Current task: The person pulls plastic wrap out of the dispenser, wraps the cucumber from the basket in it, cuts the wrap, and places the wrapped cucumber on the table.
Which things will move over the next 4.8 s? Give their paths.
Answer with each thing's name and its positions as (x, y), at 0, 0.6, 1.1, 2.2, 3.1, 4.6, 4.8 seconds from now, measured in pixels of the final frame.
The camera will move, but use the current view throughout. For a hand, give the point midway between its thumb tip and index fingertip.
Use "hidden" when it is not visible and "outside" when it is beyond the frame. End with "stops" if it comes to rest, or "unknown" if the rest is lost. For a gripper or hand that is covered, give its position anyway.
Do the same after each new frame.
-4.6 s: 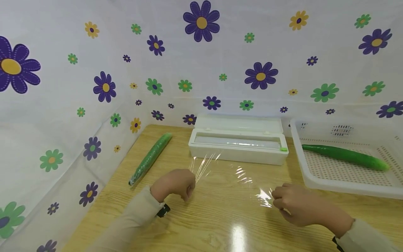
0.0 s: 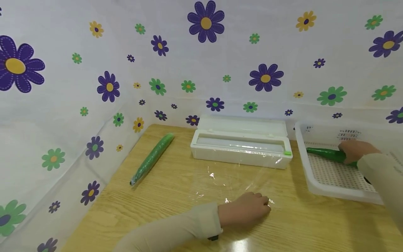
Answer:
green cucumber: (343, 157) (343, 155) hidden (272, 144) (229, 188) (240, 190) (240, 189)
left hand: (253, 207) (251, 203) (236, 187) (191, 188) (193, 182) (214, 187) (214, 187)

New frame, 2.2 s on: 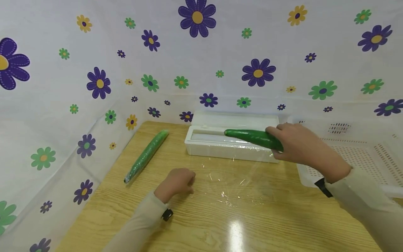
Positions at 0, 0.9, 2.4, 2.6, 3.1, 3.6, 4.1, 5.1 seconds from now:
green cucumber: (264, 139) (223, 183) (234, 185) (234, 184) (234, 185) (236, 186) (236, 188) (237, 184)
left hand: (186, 185) (187, 179) (208, 183) (208, 183) (209, 184) (209, 183) stops
right hand: (259, 142) (217, 182) (266, 198) (266, 197) (265, 198) (264, 206) stops

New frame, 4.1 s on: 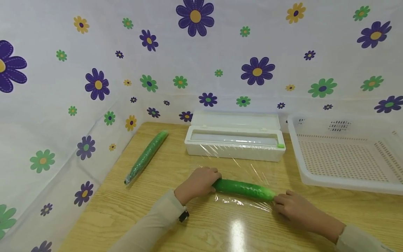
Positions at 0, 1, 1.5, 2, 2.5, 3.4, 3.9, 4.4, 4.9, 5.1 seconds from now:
left hand: (210, 181) (211, 181) (211, 180) (214, 180) (222, 181) stops
right hand: (265, 205) (265, 205) (258, 197) (245, 186) (251, 186) (265, 197) (267, 202) (267, 193) (262, 178) (259, 177)

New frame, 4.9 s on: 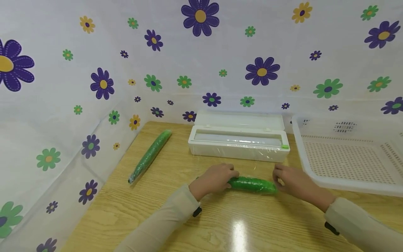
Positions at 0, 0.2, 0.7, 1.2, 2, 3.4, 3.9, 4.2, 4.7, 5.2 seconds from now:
left hand: (226, 179) (227, 179) (226, 179) (227, 186) (221, 185) (231, 171) (227, 171) (227, 170) (226, 168) (201, 170)
right hand: (265, 179) (263, 177) (261, 179) (254, 183) (254, 182) (254, 174) (257, 172) (261, 167) (245, 175) (244, 176)

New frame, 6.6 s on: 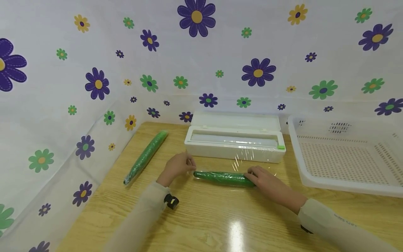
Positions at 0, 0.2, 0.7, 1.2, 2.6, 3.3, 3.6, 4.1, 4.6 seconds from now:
green cucumber: (232, 179) (232, 179) (232, 179) (232, 179) (233, 177) (234, 175) (234, 173) (235, 171) (235, 169)
left hand: (189, 164) (189, 164) (192, 169) (189, 166) (215, 172) (216, 172) (216, 170) (215, 165) (214, 165)
right hand: (239, 175) (239, 176) (240, 177) (240, 176) (240, 172) (240, 170) (240, 170) (240, 167) (241, 164)

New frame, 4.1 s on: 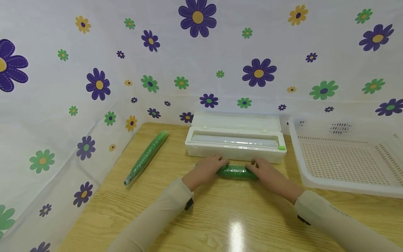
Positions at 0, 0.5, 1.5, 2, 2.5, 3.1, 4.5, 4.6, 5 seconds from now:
clear plastic wrap sheet: (236, 165) (235, 164) (241, 165) stops
left hand: (216, 165) (215, 165) (229, 168) (230, 167) (230, 165) stops
right hand: (241, 167) (242, 164) (242, 164) (244, 165) (248, 163) (256, 166) (265, 161) (262, 164) (260, 169)

